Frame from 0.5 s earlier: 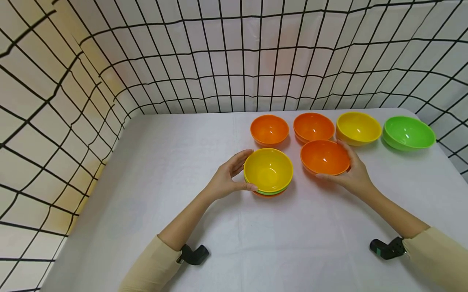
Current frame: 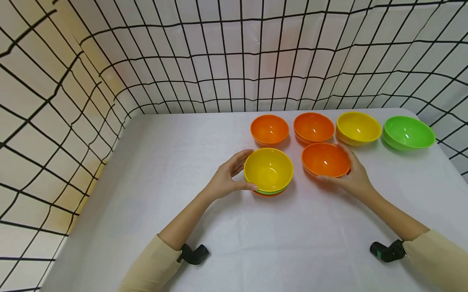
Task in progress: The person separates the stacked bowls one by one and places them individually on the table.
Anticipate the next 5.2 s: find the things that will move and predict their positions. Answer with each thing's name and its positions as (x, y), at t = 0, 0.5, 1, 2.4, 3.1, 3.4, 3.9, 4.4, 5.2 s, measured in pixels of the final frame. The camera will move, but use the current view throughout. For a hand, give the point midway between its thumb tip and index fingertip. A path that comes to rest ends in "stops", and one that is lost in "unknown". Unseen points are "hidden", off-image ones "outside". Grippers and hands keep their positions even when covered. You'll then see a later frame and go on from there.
right hand: (332, 159) (333, 162) (332, 162) (327, 147) (306, 150) (292, 156) (279, 161) (273, 166) (273, 168)

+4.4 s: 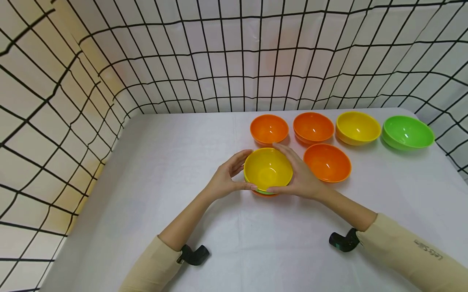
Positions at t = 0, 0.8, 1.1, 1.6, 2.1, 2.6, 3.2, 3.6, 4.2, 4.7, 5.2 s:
yellow bowl: (268, 170) (269, 169) (269, 169) (269, 169) (269, 169) (269, 169) (269, 167) (272, 166) (276, 164) (284, 164) (290, 163)
right hand: (273, 167) (273, 169) (272, 169) (272, 168) (273, 168) (273, 168) (274, 167) (276, 165) (281, 163) (288, 163) (294, 163)

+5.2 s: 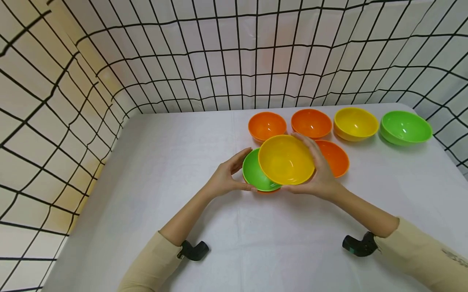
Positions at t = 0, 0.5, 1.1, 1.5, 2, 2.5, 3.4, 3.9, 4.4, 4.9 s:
yellow bowl: (287, 160) (304, 158) (328, 155) (349, 149) (374, 145) (387, 143) (382, 154) (376, 158) (374, 159) (373, 160)
right hand: (291, 159) (309, 158) (333, 156) (354, 151) (378, 146) (389, 142) (387, 153) (382, 156) stops

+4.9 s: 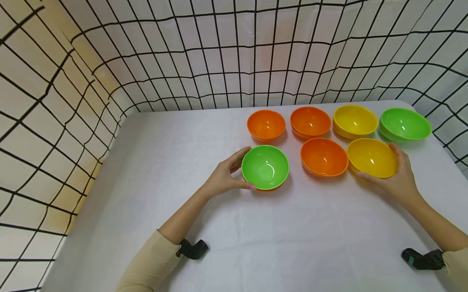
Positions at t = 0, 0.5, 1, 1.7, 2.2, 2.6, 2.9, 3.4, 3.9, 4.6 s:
right hand: (378, 156) (379, 156) (380, 150) (334, 147) (312, 150) (303, 153) (292, 158) (280, 161) (274, 164) (270, 167)

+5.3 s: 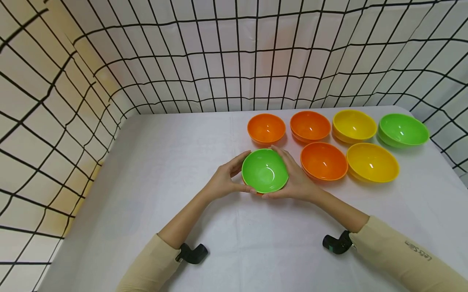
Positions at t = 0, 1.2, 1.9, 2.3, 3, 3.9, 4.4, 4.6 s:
green bowl: (265, 171) (270, 168) (283, 166) (293, 165) (312, 166) (336, 164) (352, 161) (363, 160)
right hand: (271, 170) (275, 167) (289, 165) (298, 164) (318, 165) (343, 165) (359, 162) (368, 162)

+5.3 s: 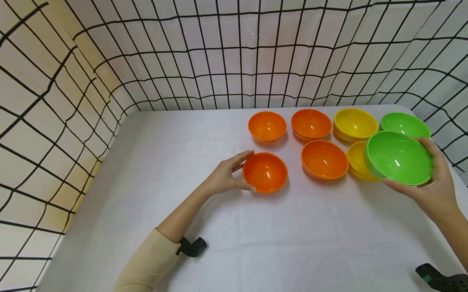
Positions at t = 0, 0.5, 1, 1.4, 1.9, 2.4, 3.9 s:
green bowl: (399, 158) (418, 163) (438, 162) (446, 167) (445, 169) (439, 170) (431, 170)
right hand: (403, 160) (425, 163) (446, 164) (459, 168) (453, 170) (448, 170) outside

